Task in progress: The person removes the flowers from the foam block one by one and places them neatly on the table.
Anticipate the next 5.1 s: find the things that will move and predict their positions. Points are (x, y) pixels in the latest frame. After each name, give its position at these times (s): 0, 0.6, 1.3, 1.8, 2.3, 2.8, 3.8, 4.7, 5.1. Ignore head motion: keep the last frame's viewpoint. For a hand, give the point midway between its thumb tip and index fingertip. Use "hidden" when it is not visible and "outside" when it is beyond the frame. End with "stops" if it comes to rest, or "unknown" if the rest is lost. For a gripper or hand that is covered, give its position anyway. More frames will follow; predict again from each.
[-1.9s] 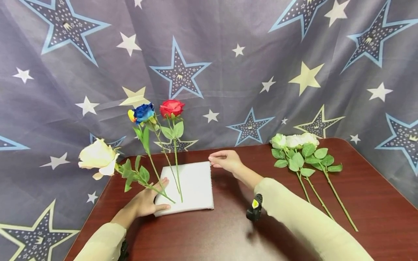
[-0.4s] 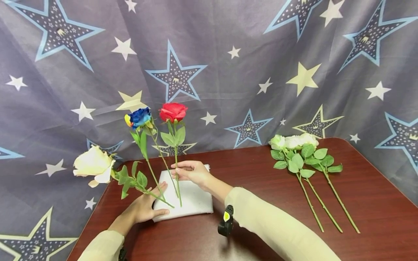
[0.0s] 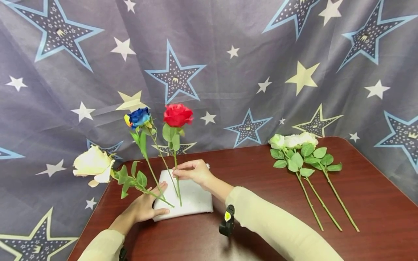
red rose: (175, 146) (176, 146) (183, 139) (203, 142) (216, 147) (236, 152) (266, 170) (276, 172) (275, 171)
right hand: (170, 171) (172, 170) (179, 162) (199, 161) (214, 164) (235, 170) (263, 183) (274, 177) (267, 166)

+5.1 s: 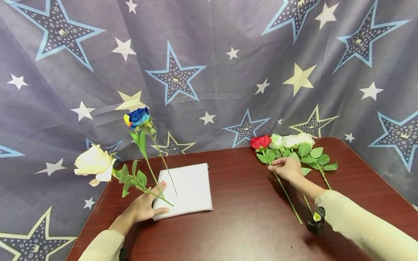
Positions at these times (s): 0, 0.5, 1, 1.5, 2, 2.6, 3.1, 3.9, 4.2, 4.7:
large cream rose: (122, 177) (122, 177) (122, 177) (122, 177) (122, 177) (137, 171) (158, 159) (169, 155) (173, 145) (198, 154)
right hand: (265, 166) (225, 161) (189, 163) (163, 177) (150, 193) (156, 192) (162, 183) (166, 177) (171, 170) (193, 173)

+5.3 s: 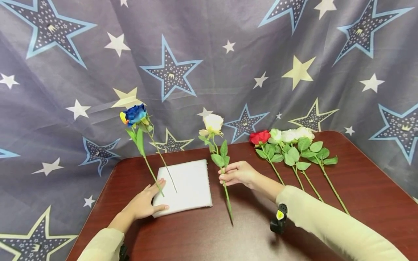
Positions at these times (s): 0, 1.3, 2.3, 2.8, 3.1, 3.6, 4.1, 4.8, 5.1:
large cream rose: (219, 158) (256, 164) stops
blue rose: (153, 141) (153, 141) (153, 141) (153, 141) (153, 141) (153, 141) (156, 142) (175, 143) (179, 145)
right hand: (216, 175) (252, 176) (257, 160) (227, 152) (203, 153) (170, 162) (163, 169) (170, 172) (171, 171)

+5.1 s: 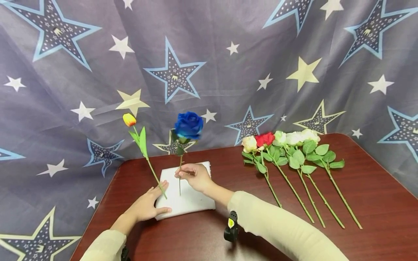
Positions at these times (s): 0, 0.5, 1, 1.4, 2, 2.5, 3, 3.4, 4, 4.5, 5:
blue rose: (182, 146) (180, 146) (183, 148) (185, 146) (186, 148) (188, 147) (196, 140) (202, 151) (227, 168) (239, 179) (243, 178)
right hand: (173, 173) (172, 171) (175, 170) (174, 168) (177, 168) (179, 165) (184, 159) (195, 167) (224, 180) (241, 183) (243, 179)

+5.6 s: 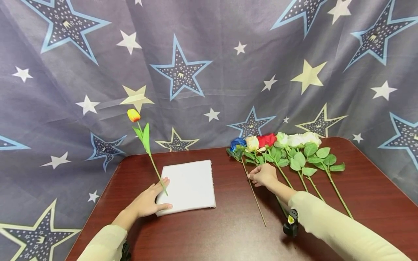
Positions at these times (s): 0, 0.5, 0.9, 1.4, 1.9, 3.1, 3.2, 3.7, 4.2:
yellow-orange tulip: (148, 150) (148, 150) (148, 150) (148, 150) (149, 150) (180, 152) (184, 152) (198, 153) (228, 166)
right hand: (244, 175) (224, 171) (193, 170) (162, 174) (157, 177) (169, 169) (170, 167) (191, 165) (220, 173)

